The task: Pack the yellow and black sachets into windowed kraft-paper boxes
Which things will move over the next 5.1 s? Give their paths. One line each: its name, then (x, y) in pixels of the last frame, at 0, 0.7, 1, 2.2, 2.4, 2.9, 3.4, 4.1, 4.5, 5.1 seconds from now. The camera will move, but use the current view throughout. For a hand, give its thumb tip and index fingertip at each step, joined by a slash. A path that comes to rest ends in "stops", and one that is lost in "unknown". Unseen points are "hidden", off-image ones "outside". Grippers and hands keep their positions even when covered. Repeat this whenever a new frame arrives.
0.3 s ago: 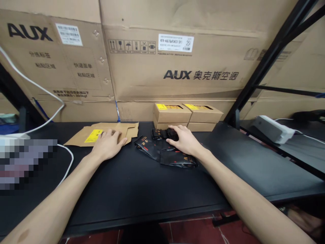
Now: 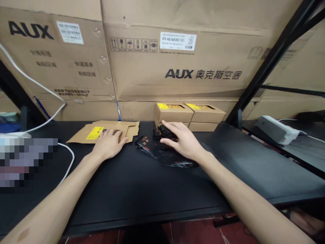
windowed kraft box with yellow label: (174, 112) (174, 112) (173, 111) (144, 120) (146, 120) (144, 123) (145, 122) (143, 122) (149, 125) (151, 125)
black sachet: (167, 132) (165, 141) stops
left hand: (126, 136)/(122, 133) (124, 134)/(123, 132) (124, 129)/(123, 131) (130, 122)/(130, 119) (129, 122)/(129, 116) (131, 119)/(128, 115) (132, 120)/(128, 115) (131, 119)/(126, 118) (135, 122)/(121, 120) (141, 133)/(132, 125)
right hand: (160, 139)/(159, 121) (168, 127)/(167, 116) (175, 128)/(176, 110) (167, 129)/(168, 116) (176, 121)/(174, 113) (175, 124)/(174, 115) (180, 122)/(179, 109) (175, 123)/(170, 121) (167, 125)/(171, 132) (171, 124)/(175, 131)

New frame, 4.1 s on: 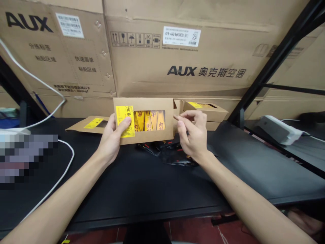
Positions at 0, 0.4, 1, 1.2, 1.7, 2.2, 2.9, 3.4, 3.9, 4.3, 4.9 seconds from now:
windowed kraft box with yellow label: (145, 120) (151, 123) (153, 123) (153, 123) (154, 123) (155, 121) (156, 121) (155, 121) (155, 121) (151, 102) (154, 86)
left hand: (132, 116)/(128, 115) (136, 119)/(122, 117) (143, 130)/(133, 122) (146, 131)/(134, 122) unknown
right hand: (177, 121)/(172, 119) (169, 123)/(173, 130) (173, 121)/(177, 130) (172, 122)/(175, 128) (174, 121)/(176, 125) (175, 120)/(176, 124) (178, 118)/(178, 121) (177, 119)/(178, 122) (177, 116)/(178, 121) (166, 85)/(170, 90) (154, 74)/(157, 74)

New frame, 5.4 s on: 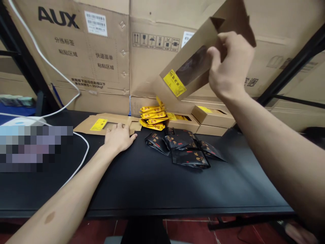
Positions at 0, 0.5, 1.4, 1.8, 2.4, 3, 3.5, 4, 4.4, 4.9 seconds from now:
windowed kraft box with yellow label: (193, 64) (203, 77) (166, 111) (155, 110) (130, 112) (107, 114) (107, 114) (104, 119) stops
windowed kraft box with yellow label: (183, 122) (183, 122) (183, 122) (183, 122) (183, 122) (186, 121) (192, 113) (192, 112) (189, 112) (187, 114)
left hand: (136, 133)/(129, 130) (136, 133)/(127, 129) (148, 115)/(138, 109) (136, 113)/(136, 109) unknown
right hand: (205, 51)/(204, 47) (223, 63)/(224, 57) (186, 117)/(190, 112) (185, 118)/(189, 106) (186, 128)/(183, 122) (186, 127)/(183, 120) (188, 122)/(187, 114) (188, 121)/(188, 114) (185, 122)/(186, 114) (182, 123)/(183, 115)

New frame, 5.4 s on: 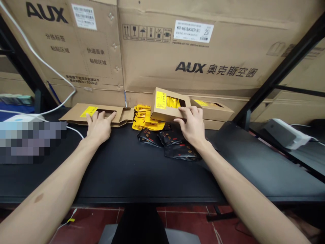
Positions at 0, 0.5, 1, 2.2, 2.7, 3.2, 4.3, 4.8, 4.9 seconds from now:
windowed kraft box with yellow label: (96, 114) (95, 110) (93, 108) stops
windowed kraft box with yellow label: (171, 106) (170, 106) (146, 109) (145, 112) stops
left hand: (111, 125)/(115, 113) (111, 123)/(113, 106) (135, 105)/(134, 104) (126, 102)/(130, 101) (125, 102)/(130, 101) (127, 102)/(130, 102) (128, 102)/(130, 103) (127, 102)/(128, 102) (126, 102)/(127, 103)
right hand: (176, 117)/(177, 109) (176, 117)/(177, 109) (159, 126)/(155, 118) (174, 114)/(171, 108) (174, 114)/(171, 108) (174, 114)/(171, 109) (174, 114)/(172, 109) (183, 112)/(178, 103) (181, 113)/(174, 107)

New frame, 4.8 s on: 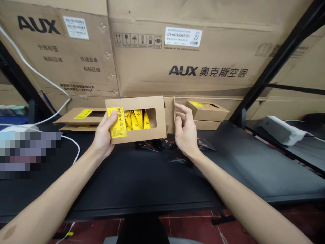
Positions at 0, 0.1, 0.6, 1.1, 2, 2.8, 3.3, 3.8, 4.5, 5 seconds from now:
windowed kraft box with yellow label: (137, 120) (137, 120) (141, 122) (154, 122) (156, 122) (155, 121) (158, 118) (185, 86) (199, 79) (143, 111)
yellow sachet: hidden hidden hidden hidden hidden hidden hidden (187, 84) (198, 81) (141, 120)
left hand: (120, 109)/(122, 109) (120, 109)/(121, 109) (124, 114)/(115, 113) (135, 124)/(135, 119) (137, 127)/(136, 117) (127, 116)/(128, 110) (126, 118)/(126, 100) (127, 118)/(129, 115) (146, 138)/(144, 131) (131, 115)/(136, 114)
right hand: (177, 116)/(172, 107) (176, 116)/(169, 111) (162, 121)/(161, 124) (173, 115)/(170, 118) (177, 115)/(174, 119) (178, 114)/(175, 118) (183, 109)/(181, 117) (192, 71)/(194, 77) (214, 64)/(211, 72) (167, 118)/(167, 124)

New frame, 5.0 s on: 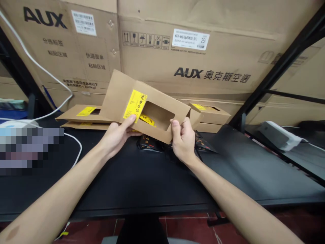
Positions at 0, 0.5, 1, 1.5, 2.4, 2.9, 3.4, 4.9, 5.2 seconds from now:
windowed kraft box with yellow label: (150, 110) (155, 111) (151, 114) (151, 118) (123, 105) (89, 101) (92, 110) (98, 119) (98, 118)
yellow sachet: (147, 120) (153, 122) (155, 123) (154, 126) (159, 125) (171, 122) (170, 122) (155, 93) (168, 101)
left hand: (138, 114)/(142, 114) (140, 119)/(144, 114) (138, 120)/(140, 112) (138, 120)/(140, 113) (113, 110)/(112, 104) (86, 106)/(77, 102) (79, 105)/(50, 93) (115, 132)/(119, 124) (117, 131)/(119, 123)
right hand: (174, 119)/(173, 124) (174, 120)/(180, 113) (172, 118)/(171, 115) (173, 116)/(162, 124) (160, 133)/(165, 119) (174, 129)/(181, 116) (174, 125)/(176, 117) (160, 95)/(158, 92) (175, 106)/(170, 98)

